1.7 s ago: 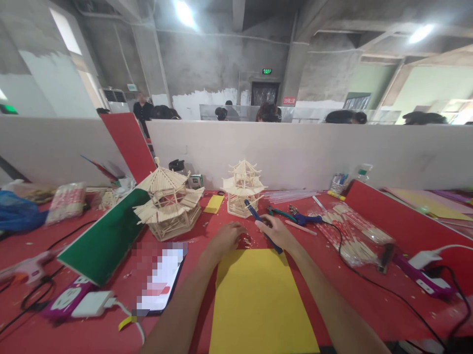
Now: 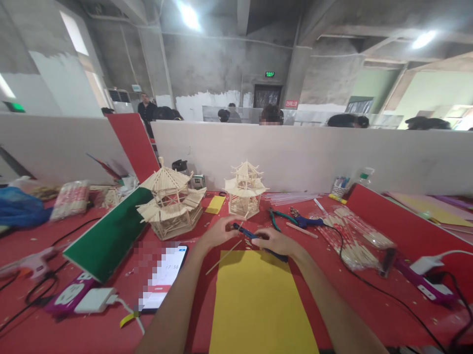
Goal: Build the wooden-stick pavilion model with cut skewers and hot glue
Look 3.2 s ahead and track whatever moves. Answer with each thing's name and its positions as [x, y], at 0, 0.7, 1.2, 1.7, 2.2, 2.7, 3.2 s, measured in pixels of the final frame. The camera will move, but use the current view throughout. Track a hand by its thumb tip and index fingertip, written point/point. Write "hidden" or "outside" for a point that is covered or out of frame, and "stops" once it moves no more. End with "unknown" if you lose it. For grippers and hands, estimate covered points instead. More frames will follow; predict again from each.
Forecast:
blue-handled cutting pliers: [253, 236] [251, 235] [250, 235] [248, 235] [248, 232] [267, 223] [283, 231]
short wooden skewer piece: [240, 225] [241, 223] [242, 221] [242, 220] [242, 218] [243, 222] [252, 228]
left hand: [240, 233]/[247, 222] [239, 236]/[247, 226] [237, 236]/[247, 226] [234, 235]/[246, 225] [240, 233]/[247, 223] [243, 230]/[250, 224] [245, 245]/[255, 241]
right hand: [252, 241]/[252, 244] [251, 238]/[253, 239] [249, 236]/[256, 240] [250, 232]/[255, 239] [250, 230]/[257, 237] [264, 231]/[272, 222] [281, 234]/[283, 224]

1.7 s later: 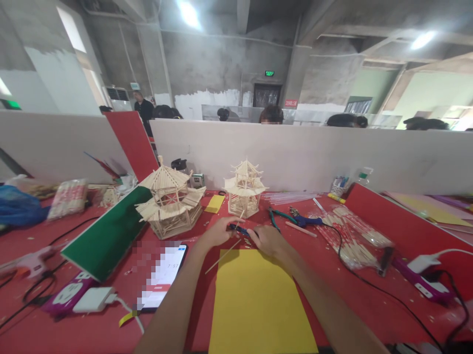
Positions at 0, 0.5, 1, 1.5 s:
blue-handled cutting pliers: [248, 234] [247, 231] [266, 222] [282, 230]
short wooden skewer piece: [241, 219] [241, 217] [242, 221] [252, 227]
left hand: [234, 234]/[245, 225] [239, 232]/[246, 222] [242, 229]/[250, 223] [245, 244]/[254, 240]
right hand: [249, 231]/[254, 238] [249, 229]/[257, 236] [264, 230]/[272, 221] [280, 233]/[282, 223]

